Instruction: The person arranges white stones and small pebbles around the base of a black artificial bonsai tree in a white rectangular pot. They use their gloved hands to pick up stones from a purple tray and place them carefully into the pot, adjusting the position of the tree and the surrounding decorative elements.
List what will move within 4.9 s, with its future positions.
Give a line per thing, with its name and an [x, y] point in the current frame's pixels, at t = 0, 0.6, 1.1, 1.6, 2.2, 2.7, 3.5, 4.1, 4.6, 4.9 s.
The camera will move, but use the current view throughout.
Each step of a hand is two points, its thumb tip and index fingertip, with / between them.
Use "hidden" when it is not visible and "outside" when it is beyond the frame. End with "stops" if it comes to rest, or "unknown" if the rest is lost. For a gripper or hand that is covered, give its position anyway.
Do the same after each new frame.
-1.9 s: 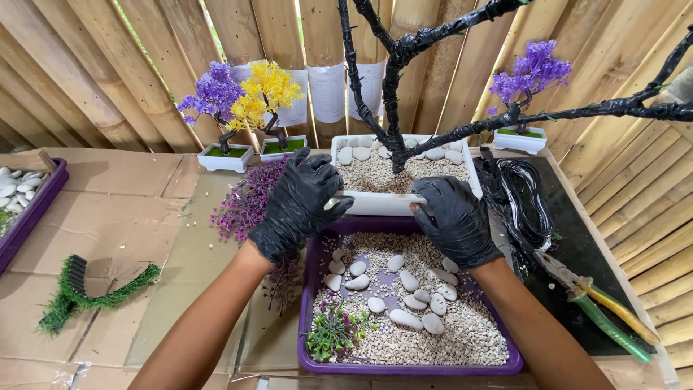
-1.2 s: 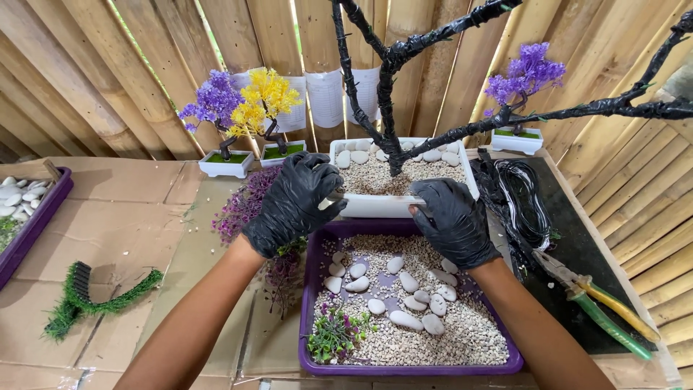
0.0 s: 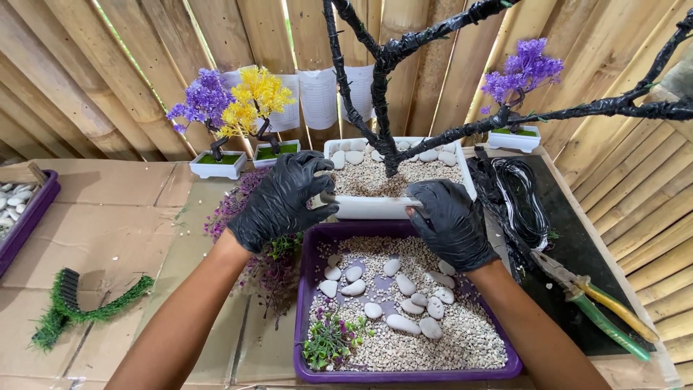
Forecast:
left hand: [340, 202]/[330, 188] [344, 205]/[332, 192] [352, 206]/[346, 187] [352, 207]/[346, 192] [353, 203]/[361, 176] [348, 178]/[353, 166] [355, 180]/[355, 169] [286, 170]/[281, 167] [298, 198]/[299, 182] [302, 206]/[304, 193]

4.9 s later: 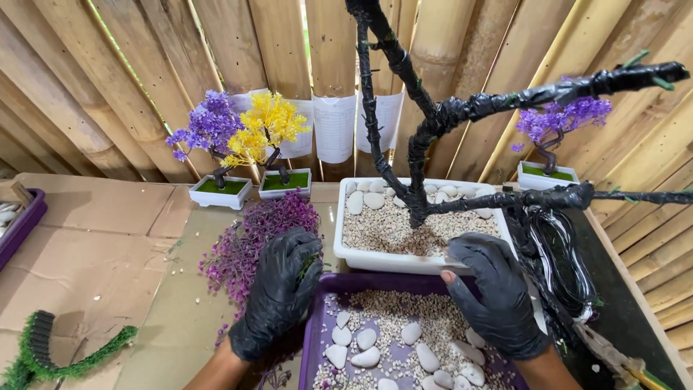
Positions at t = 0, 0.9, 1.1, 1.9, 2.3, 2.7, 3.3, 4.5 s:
left hand: [314, 261]/[318, 244] [328, 271]/[327, 256] [327, 268]/[325, 252] [388, 199]/[383, 195] [390, 191]/[401, 171] [333, 159]/[350, 118] [373, 192]/[374, 194] [337, 168]/[347, 138]

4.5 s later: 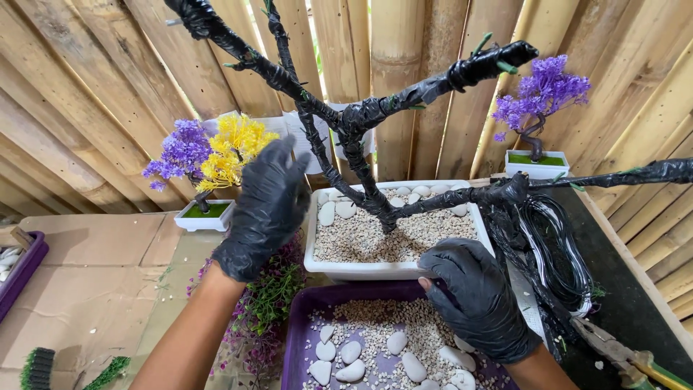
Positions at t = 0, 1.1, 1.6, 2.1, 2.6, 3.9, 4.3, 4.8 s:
left hand: [300, 184]/[304, 154] [358, 203]/[370, 184] [337, 197]/[353, 189] [369, 204]/[379, 190] [334, 191]/[343, 175] [383, 214]/[386, 213] [360, 210]/[354, 215] [334, 197]/[324, 149]

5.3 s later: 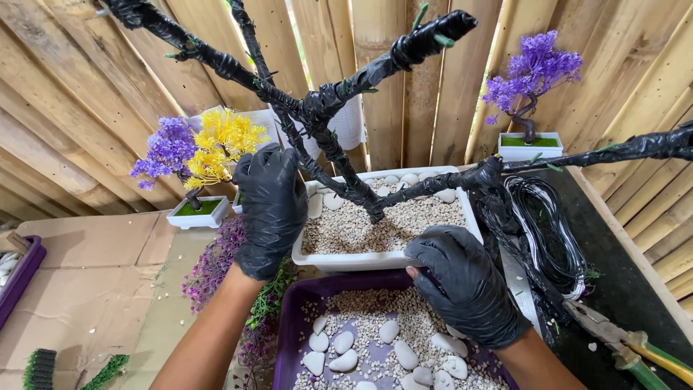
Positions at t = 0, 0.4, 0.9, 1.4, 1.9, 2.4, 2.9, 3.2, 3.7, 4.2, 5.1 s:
left hand: [298, 177]/[299, 164] [354, 221]/[357, 211] [360, 208]/[353, 216] [315, 190]/[317, 167] [363, 219]/[357, 202] [368, 220]/[361, 208] [362, 218]/[352, 212] [362, 204]/[358, 195] [347, 195]/[344, 185] [291, 164]/[293, 145] [374, 262]/[375, 219]

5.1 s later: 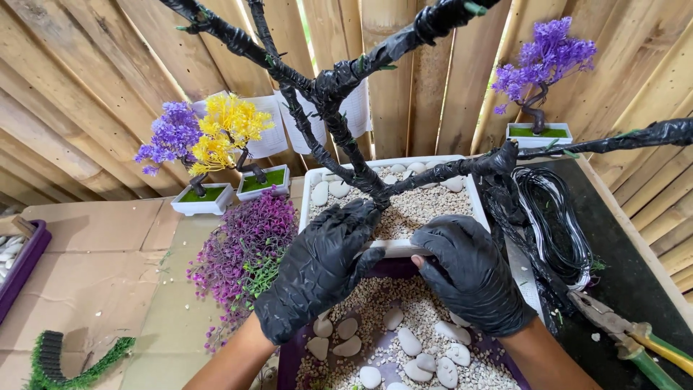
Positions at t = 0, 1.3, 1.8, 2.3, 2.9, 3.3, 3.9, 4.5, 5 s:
white oval stone: [459, 320] hidden [463, 347] [455, 193] [451, 196] [452, 196] [453, 196] [456, 207] [453, 205]
left hand: [380, 249]/[382, 206] [378, 255]/[383, 222] [390, 259]/[384, 213] [389, 258]/[382, 215] stops
right hand: [417, 255]/[416, 238] [435, 341]/[426, 318] [457, 322]/[459, 310] [452, 188]/[455, 178] [456, 200]/[466, 177] [451, 197]/[466, 172] [454, 188]/[458, 182] [457, 201]/[460, 190] [461, 201]/[459, 180]

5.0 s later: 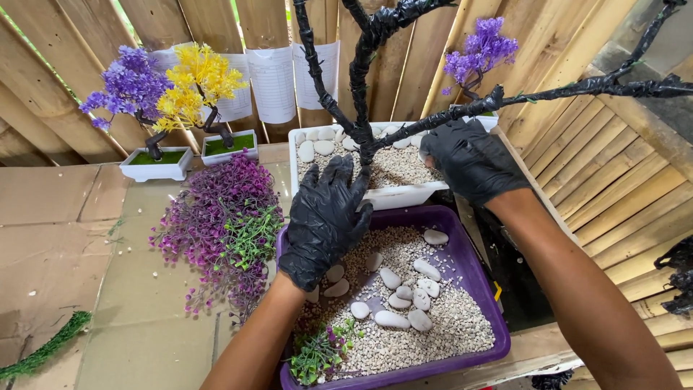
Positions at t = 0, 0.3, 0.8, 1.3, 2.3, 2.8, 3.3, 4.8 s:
long white stone: [427, 269] [427, 269] [424, 269] [440, 209] [433, 178] stops
right hand: [425, 161]/[422, 144] [432, 157]/[427, 133] [426, 251]/[430, 243] [441, 215]/[438, 205] [432, 176]/[428, 162] [433, 173]/[439, 165] [423, 172]/[426, 153] [443, 146]/[442, 141]

